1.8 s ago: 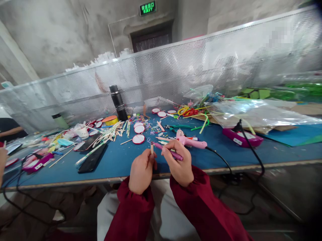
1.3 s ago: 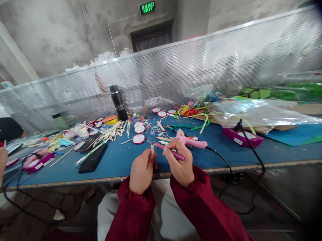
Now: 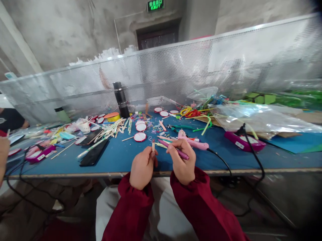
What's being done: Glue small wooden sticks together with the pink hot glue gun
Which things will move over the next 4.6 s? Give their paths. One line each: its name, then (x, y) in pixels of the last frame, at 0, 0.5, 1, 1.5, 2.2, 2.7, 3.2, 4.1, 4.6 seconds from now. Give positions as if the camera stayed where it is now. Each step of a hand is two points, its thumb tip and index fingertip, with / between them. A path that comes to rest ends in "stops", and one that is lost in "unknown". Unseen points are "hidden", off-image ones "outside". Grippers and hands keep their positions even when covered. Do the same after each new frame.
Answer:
pink-purple marker: (174, 149) (170, 150) (171, 150) (167, 151) (172, 149) (171, 148) (169, 149) stops
left hand: (153, 151)/(157, 155) (154, 152)/(157, 158) (154, 155)/(155, 165) (156, 152)/(157, 163) (154, 150)/(156, 157) (153, 147)/(155, 158) stops
right hand: (170, 144)/(169, 150) (167, 145)/(167, 152) (167, 147)/(167, 150) (166, 150)/(166, 151) (168, 146)/(168, 148) stops

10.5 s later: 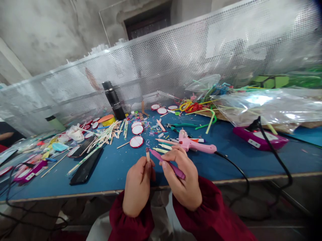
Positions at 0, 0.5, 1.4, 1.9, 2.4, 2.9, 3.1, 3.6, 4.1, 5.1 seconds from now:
pink-purple marker: (168, 164) (167, 165) (168, 165) (168, 164) (171, 163) (170, 148) (168, 152) stops
right hand: (166, 161)/(163, 162) (164, 162)/(162, 164) (165, 161)/(163, 163) (166, 161)/(163, 164) (170, 159)/(167, 161) (165, 157)/(164, 144) (162, 160)/(162, 148) (163, 159)/(164, 149) (166, 153)/(166, 144) (172, 145)/(174, 147)

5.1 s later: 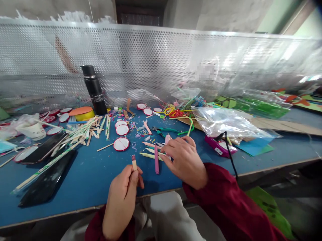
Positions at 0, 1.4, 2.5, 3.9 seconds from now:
pink hot glue gun: (175, 144) (186, 133) (184, 136) (192, 142)
white marker with purple end: (180, 146) (180, 146) (174, 146) (174, 181)
left hand: (137, 169)/(141, 177) (138, 173)/(139, 175) (138, 170)/(140, 174) (147, 163)/(147, 171)
right hand: (161, 151)/(162, 153) (192, 133)/(190, 133) (180, 145)/(180, 146) (166, 171)/(168, 173)

